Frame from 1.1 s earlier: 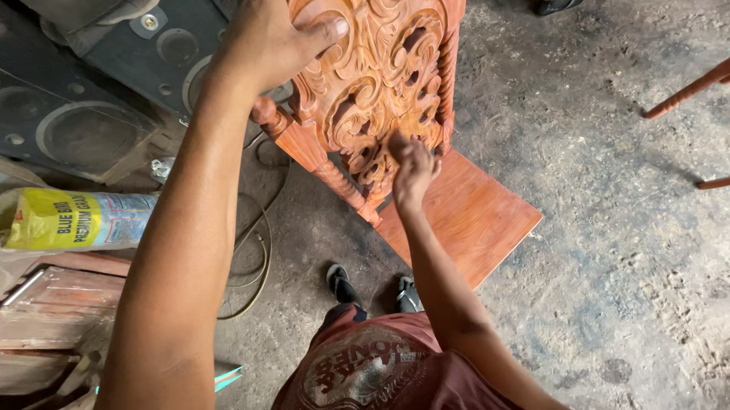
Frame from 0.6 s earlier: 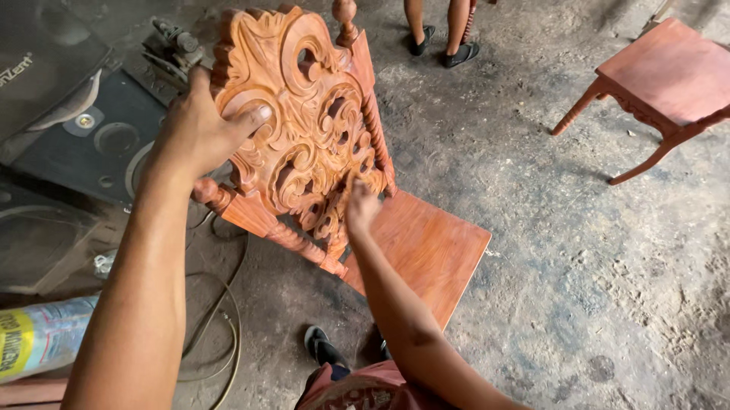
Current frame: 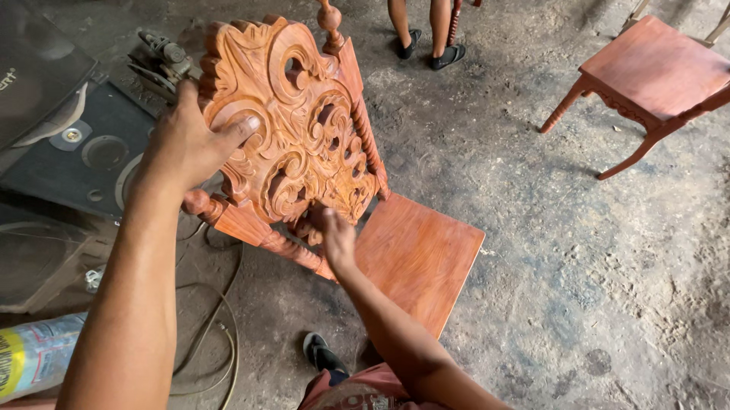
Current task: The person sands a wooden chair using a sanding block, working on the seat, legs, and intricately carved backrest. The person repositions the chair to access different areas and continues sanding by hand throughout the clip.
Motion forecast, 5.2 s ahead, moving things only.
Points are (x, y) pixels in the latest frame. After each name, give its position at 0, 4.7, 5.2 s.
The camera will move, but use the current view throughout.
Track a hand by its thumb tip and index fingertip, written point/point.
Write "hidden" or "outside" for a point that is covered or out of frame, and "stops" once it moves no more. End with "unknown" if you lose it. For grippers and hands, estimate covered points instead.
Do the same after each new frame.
carved wooden chair: (331, 184) hidden (348, 161)
dark sanding block: (317, 212) (367, 236) (356, 197)
right hand: (341, 210)/(333, 214) (365, 221)/(361, 220) (358, 199)/(354, 196)

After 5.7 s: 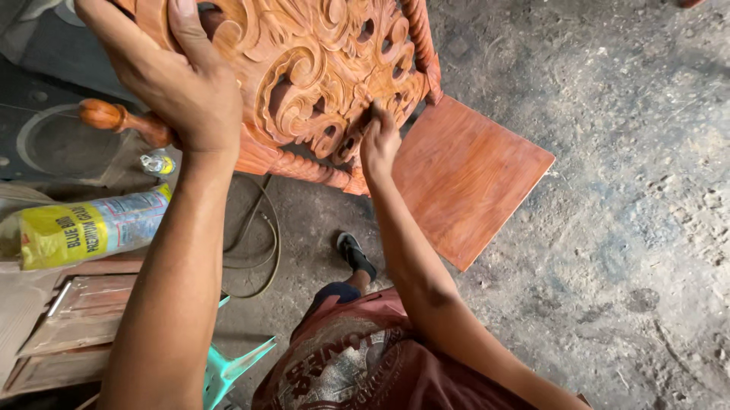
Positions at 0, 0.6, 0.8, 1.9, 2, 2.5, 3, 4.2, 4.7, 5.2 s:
carved wooden chair: (363, 97) (350, 110) (344, 112) (330, 122) (328, 134) (254, 229) (208, 213) (270, 145) (303, 154) (269, 186)
dark sanding block: (372, 113) (379, 95) (392, 89) (330, 144) (352, 131) (236, 185) (250, 184) (410, 208) (367, 201) (291, 239)
left hand: (184, 24)/outside (185, 15)/outside (183, 13)/outside (267, 175)/(259, 122) (250, 201)/(253, 159) (21, 95)/(34, 82) (133, 166)/(95, 132) (249, 144)/(152, 100) (221, 90)/(126, 42) (285, 230)/(296, 214)
right hand: (389, 120)/(382, 109) (385, 100)/(382, 90) (392, 95)/(385, 77) (350, 140)/(342, 136) (363, 119)/(366, 117) (246, 179)/(243, 159) (260, 181)/(259, 170) (416, 215)/(419, 207) (381, 204)/(372, 194) (312, 265)/(286, 255)

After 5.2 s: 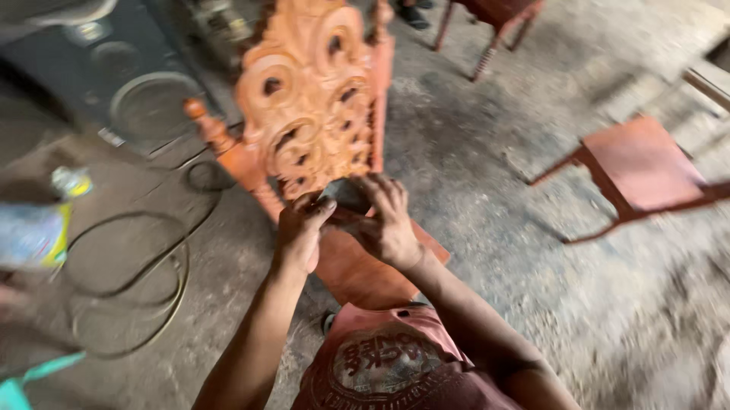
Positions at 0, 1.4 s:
dark sanding block: (346, 196) (289, 87)
left hand: (329, 197)/(336, 192) (265, 1)/outside
right hand: (347, 222)/(342, 203) (276, 99)/(283, 89)

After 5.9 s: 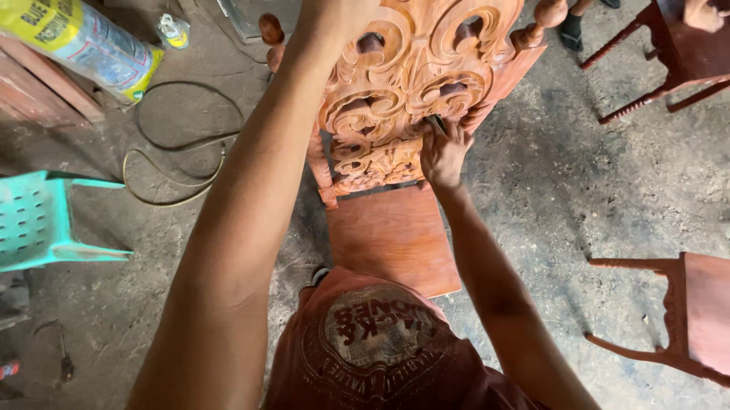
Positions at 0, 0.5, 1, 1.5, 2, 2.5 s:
carved wooden chair: hidden hidden hidden (391, 138) (377, 131) hidden
dark sanding block: (435, 123) (432, 115) (359, 100) (379, 151) (369, 119) (354, 90)
right hand: (429, 125)/(429, 122) (432, 118)/(425, 111) (351, 120)/(356, 96) (372, 160)/(368, 149) (365, 127)/(364, 108) (351, 98)/(353, 92)

